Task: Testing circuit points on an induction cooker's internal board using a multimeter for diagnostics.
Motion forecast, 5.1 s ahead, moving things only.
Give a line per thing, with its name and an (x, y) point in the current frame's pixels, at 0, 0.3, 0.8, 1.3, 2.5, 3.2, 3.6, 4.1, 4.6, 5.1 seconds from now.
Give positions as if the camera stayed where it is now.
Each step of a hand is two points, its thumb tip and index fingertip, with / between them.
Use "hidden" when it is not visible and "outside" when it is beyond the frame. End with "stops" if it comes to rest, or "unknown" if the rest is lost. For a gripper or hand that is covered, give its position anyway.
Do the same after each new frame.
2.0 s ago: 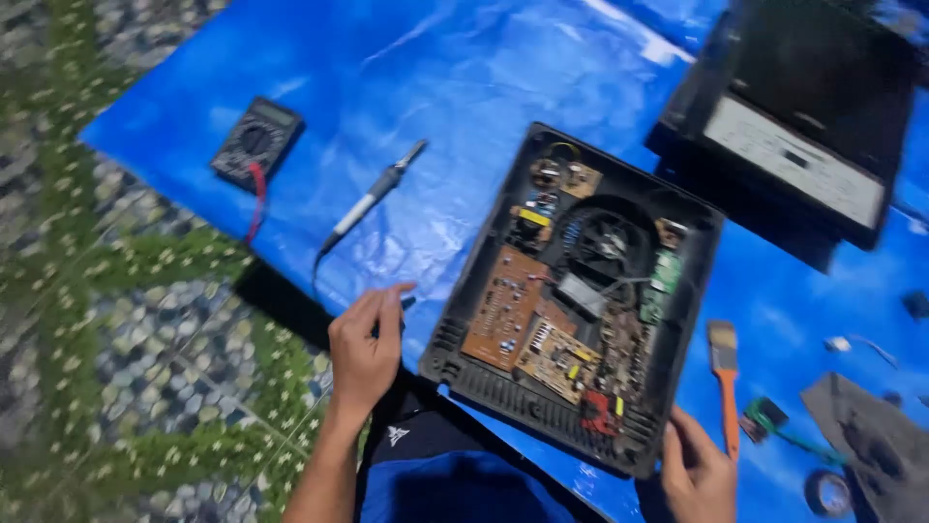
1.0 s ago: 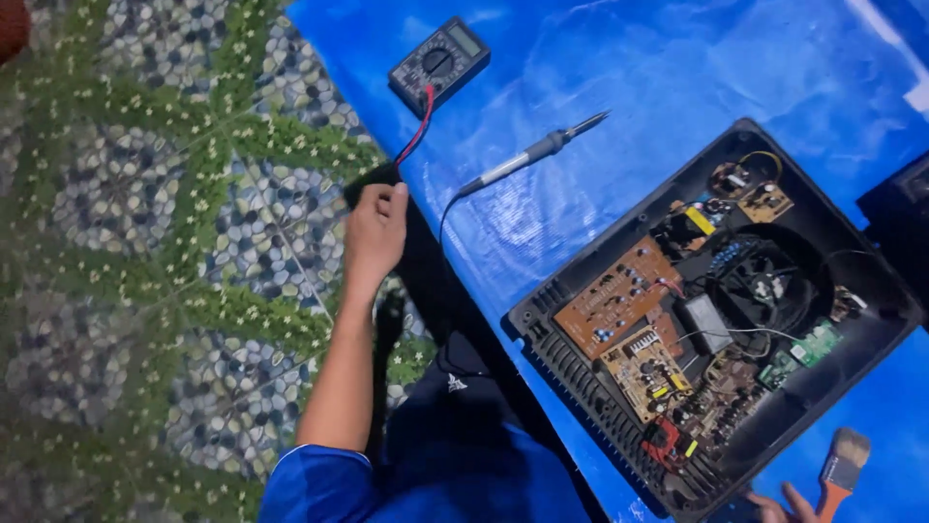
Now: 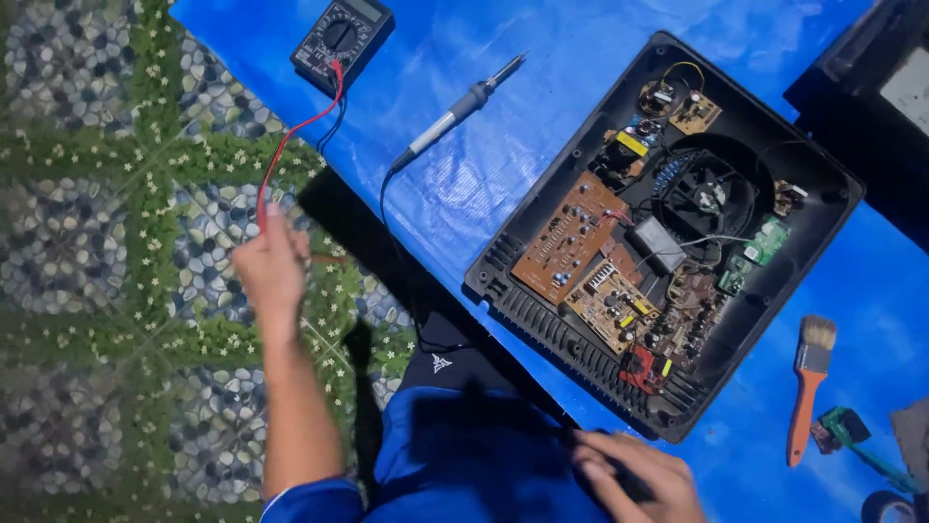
red multimeter probe with lead: (264, 215) (278, 281) (336, 277) (447, 326) (410, 365) (406, 361) (455, 351) (491, 313) (561, 301) (719, 182)
black multimeter probe with lead: (285, 230) (287, 277) (329, 245) (450, 339) (367, 328) (361, 326) (378, 307) (459, 303) (491, 275) (519, 238)
left hand: (277, 210)/(307, 251) (274, 221)/(276, 272) (307, 211)/(342, 236) (468, 372)/(468, 412) (388, 285)/(402, 342) (379, 279)/(397, 338) (393, 255)/(415, 322) (403, 228)/(447, 283) (520, 271)/(527, 273) (488, 221)/(503, 226)
right hand: (587, 471)/(577, 435) (432, 408)/(414, 350) (399, 377)/(393, 378) (468, 331)/(448, 296) (724, 125)/(707, 107) (724, 145)/(711, 102) (499, 384)/(489, 329) (501, 341)/(497, 327) (558, 321)/(560, 310) (734, 183)/(746, 150)

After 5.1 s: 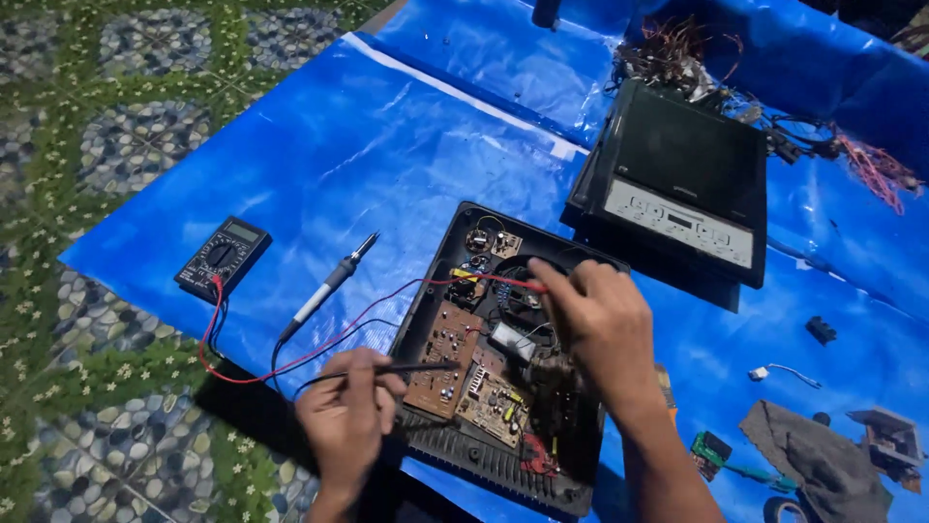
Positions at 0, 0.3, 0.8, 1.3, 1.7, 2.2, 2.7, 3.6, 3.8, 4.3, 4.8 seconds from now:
red multimeter probe with lead: (531, 286) (558, 253) (539, 229) (528, 235) (525, 225) (524, 230) stops
black multimeter probe with lead: (399, 368) (339, 299) (415, 221) (457, 205) (462, 209) (456, 213) (453, 215) (451, 215) (451, 215) (454, 211) (457, 210)
left hand: (368, 361)/(384, 361) (298, 296)/(301, 297) (450, 204)/(433, 219) (479, 200)/(465, 211) (482, 202)/(470, 214) (477, 202)/(465, 219) (467, 207)/(461, 217) (465, 206)/(459, 218) (464, 205)/(458, 218) (485, 194)/(465, 217) (483, 195)/(465, 219)
right hand: (539, 285)/(534, 262) (567, 249)/(563, 236) (548, 233)/(548, 227) (540, 227)/(539, 229) (535, 221)/(531, 226) (533, 222)/(530, 230) (529, 225)/(527, 228) (527, 225)/(525, 231) stops

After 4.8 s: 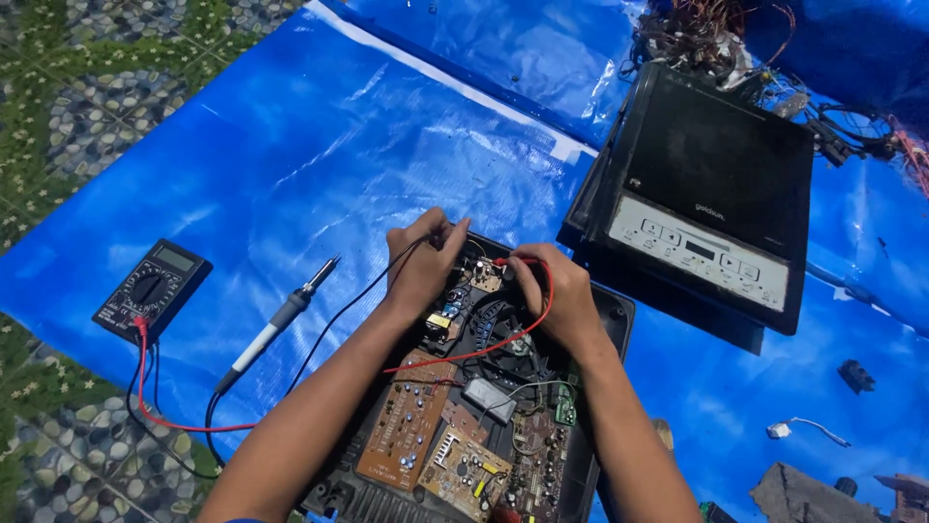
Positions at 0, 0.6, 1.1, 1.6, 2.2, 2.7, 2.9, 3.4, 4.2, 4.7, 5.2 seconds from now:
black multimeter probe with lead: (438, 238) (441, 239) (441, 238) (440, 240) (434, 239) (437, 242) (436, 240) (436, 238) (437, 238) (456, 221) (459, 219)
left hand: (469, 220)/(448, 248) (467, 221)/(449, 250) (468, 221)/(449, 249) (466, 221)/(448, 251) (462, 220)/(443, 249) (462, 219)/(444, 248) (459, 218)/(443, 245) (461, 218)/(442, 246) (460, 217)/(444, 245) (474, 207)/(459, 230) (471, 210)/(463, 226)

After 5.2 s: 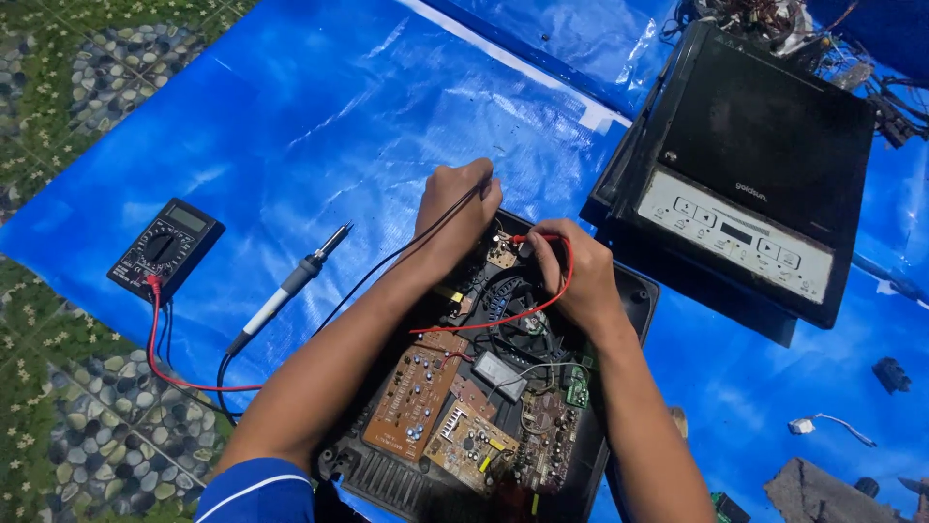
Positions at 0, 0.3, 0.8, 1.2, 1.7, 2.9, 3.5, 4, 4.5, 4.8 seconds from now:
left hand: (492, 180)/(483, 197) (507, 187)/(489, 196) (513, 191)/(487, 213) (505, 167)/(485, 217) (499, 165)/(483, 220) stops

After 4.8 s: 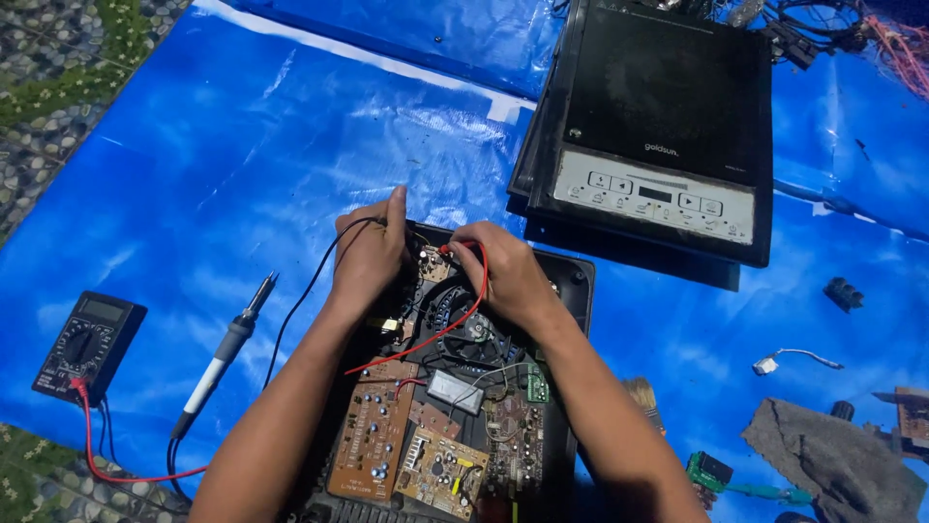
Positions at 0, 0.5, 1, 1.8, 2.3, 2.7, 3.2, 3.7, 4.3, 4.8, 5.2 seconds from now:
left hand: (398, 187)/(404, 243) (401, 189)/(404, 244) (399, 188)/(404, 243) (397, 185)/(409, 243) (414, 195)/(420, 242) stops

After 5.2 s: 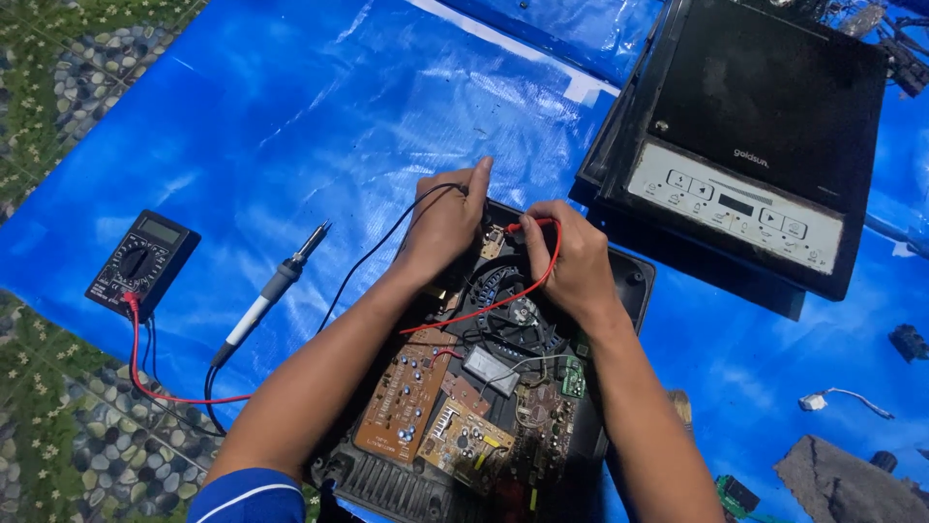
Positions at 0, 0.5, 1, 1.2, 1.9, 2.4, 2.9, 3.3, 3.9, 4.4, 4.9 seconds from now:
black multimeter probe with lead: (463, 190) (464, 191) (464, 191) (463, 190) (462, 193) (461, 195) (447, 194) (451, 200) (451, 200) (468, 210) (469, 211)
left hand: (485, 160)/(480, 211) (485, 161)/(481, 210) (484, 160)/(479, 212) (483, 161)/(478, 215) (482, 163)/(478, 212) (481, 163)/(479, 213) (470, 160)/(466, 217) (473, 169)/(474, 217) (474, 164)/(474, 215) (492, 177)/(483, 219) (493, 178)/(480, 222)

